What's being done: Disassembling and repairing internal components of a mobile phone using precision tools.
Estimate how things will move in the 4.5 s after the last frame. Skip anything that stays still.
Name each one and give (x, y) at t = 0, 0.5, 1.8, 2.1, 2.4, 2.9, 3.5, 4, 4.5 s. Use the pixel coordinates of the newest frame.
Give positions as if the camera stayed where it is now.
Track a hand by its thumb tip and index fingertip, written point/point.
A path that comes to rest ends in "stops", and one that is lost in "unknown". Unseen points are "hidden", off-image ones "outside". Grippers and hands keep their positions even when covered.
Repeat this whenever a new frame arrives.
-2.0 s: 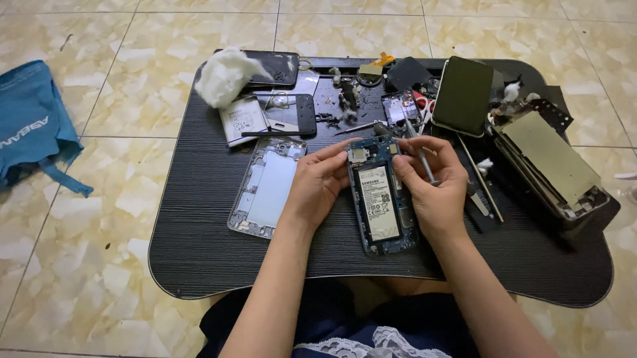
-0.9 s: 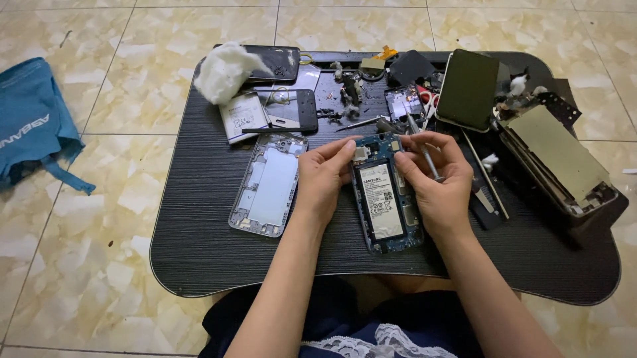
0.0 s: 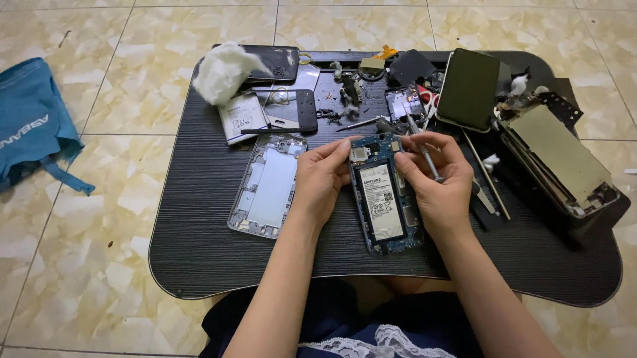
gray precision screwdriver: (425, 151) (425, 151) (424, 129) (426, 130) (428, 128) (426, 129) (415, 132) stops
left hand: (348, 141)/(357, 136) (356, 147)/(357, 134) (360, 163)/(359, 136) (359, 165)/(358, 137) (358, 164)/(358, 137) (359, 160)/(357, 133) (366, 165)/(360, 138) stops

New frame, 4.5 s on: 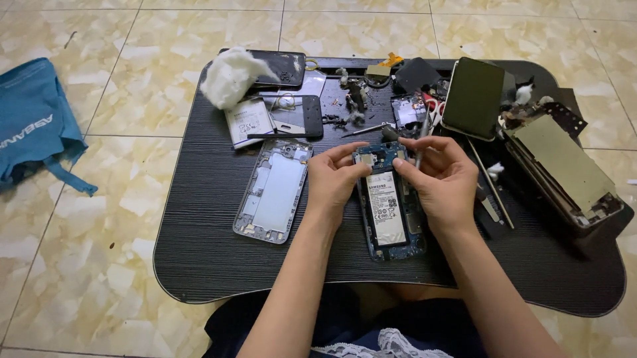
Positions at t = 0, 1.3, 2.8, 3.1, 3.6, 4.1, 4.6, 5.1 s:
opened phone with blue circuit board and white battery: (389, 202) (390, 204) (375, 208) stops
gray precision screwdriver: (423, 137) (423, 138) (444, 155) (445, 155) (449, 151) (431, 166) (390, 149) (385, 151)
left hand: (369, 170)/(366, 143) (372, 172)/(369, 147) (349, 175)/(340, 155) (338, 168)/(345, 151) (338, 191)/(364, 176) (329, 185)/(337, 168) (370, 202)/(338, 164) (374, 205)/(343, 169)
right hand: (393, 164)/(413, 142) (392, 162)/(407, 148) (434, 161)/(431, 159) (439, 162)/(435, 161) (441, 162)/(440, 158) (392, 170)/(418, 141) (377, 146)/(375, 152) (370, 150)/(370, 155)

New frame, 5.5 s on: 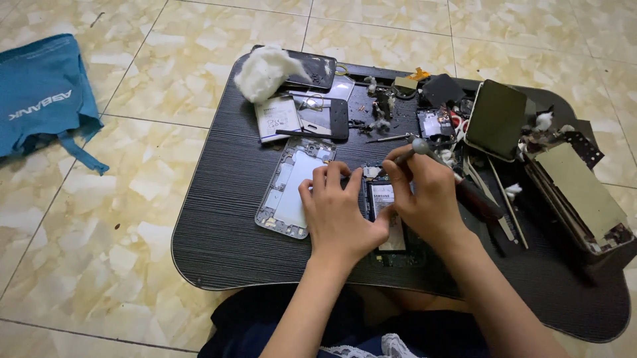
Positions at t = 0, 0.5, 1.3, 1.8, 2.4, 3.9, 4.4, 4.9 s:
gray precision screwdriver: (402, 158) (401, 153) (401, 153) (392, 148) (398, 150) (391, 148) (390, 148) (385, 146)
left hand: (388, 213)/(362, 173) (386, 211)/(361, 174) (389, 211)/(362, 174) (387, 209)/(363, 174) (386, 208)/(361, 173) (399, 146)/(392, 138) (398, 150)/(396, 140) (400, 150)/(388, 144)

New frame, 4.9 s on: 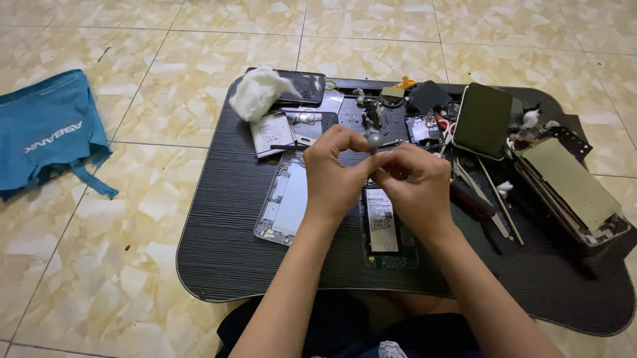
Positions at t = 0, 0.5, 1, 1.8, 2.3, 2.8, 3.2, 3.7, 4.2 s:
gray precision screwdriver: (374, 152) (379, 152) (385, 152) (380, 150) (381, 146) (387, 149) (379, 148) (388, 148) (385, 148)
left hand: (388, 154)/(376, 150) (394, 153)/(384, 145) (388, 156)/(388, 144) (388, 148)/(391, 139) (388, 145)/(389, 137) (394, 152)/(389, 140) (391, 154)/(385, 141) (392, 150)/(391, 140) (391, 145)/(396, 138)

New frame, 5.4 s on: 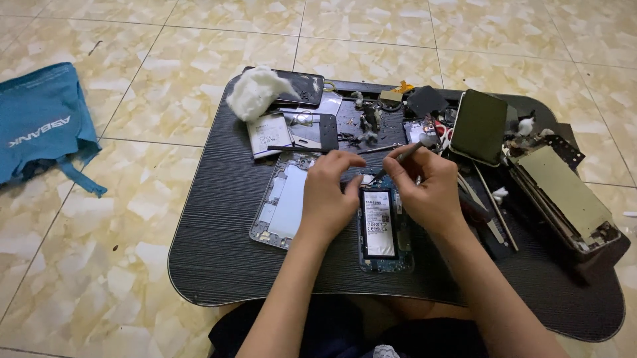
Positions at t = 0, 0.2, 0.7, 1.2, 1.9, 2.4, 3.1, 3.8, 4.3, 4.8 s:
gray precision screwdriver: (400, 158) (400, 158) (399, 159) (400, 158) (399, 159) (394, 159) (384, 150) (381, 151) (379, 152) (398, 157)
left hand: (359, 179)/(367, 167) (352, 179)/(366, 169) (351, 174)/(363, 164) (356, 189)/(363, 179) (354, 190)/(365, 181) (355, 190)/(364, 181) (383, 154)/(385, 147) (389, 161)/(385, 147) (385, 154)/(388, 147) (356, 156)/(369, 149)
right hand: (386, 160)/(387, 160) (383, 162)/(383, 163) (382, 162)/(381, 166) (382, 166)/(381, 167) (382, 165)/(381, 167) (379, 167)/(379, 168) (372, 161)/(377, 161) (375, 167)/(374, 164) (373, 164)/(372, 167) (384, 161)/(385, 157)

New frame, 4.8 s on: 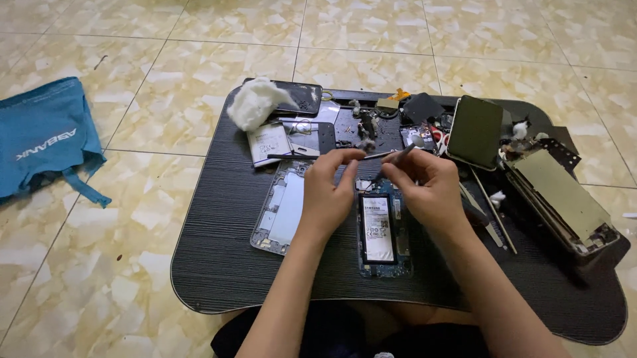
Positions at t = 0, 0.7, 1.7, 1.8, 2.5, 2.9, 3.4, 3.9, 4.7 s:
gray precision screwdriver: (395, 162) (393, 161) (388, 163) (385, 162) (375, 159) (379, 162) (376, 163) (385, 156) (412, 158)
left hand: (354, 162)/(367, 155) (347, 181)/(361, 177) (355, 172)/(366, 169) (360, 170)/(371, 160) (388, 165)/(374, 157) (388, 164)/(384, 158) (389, 162)/(382, 156) (389, 157)/(392, 149) (358, 188)/(362, 186)
right hand: (382, 167)/(382, 162) (381, 169)/(378, 164) (378, 171)/(375, 170) (375, 176)/(373, 175) (374, 165)/(374, 170) (367, 166)/(368, 175) (373, 180)/(375, 180) (378, 174)/(379, 176) (408, 156)/(405, 155)

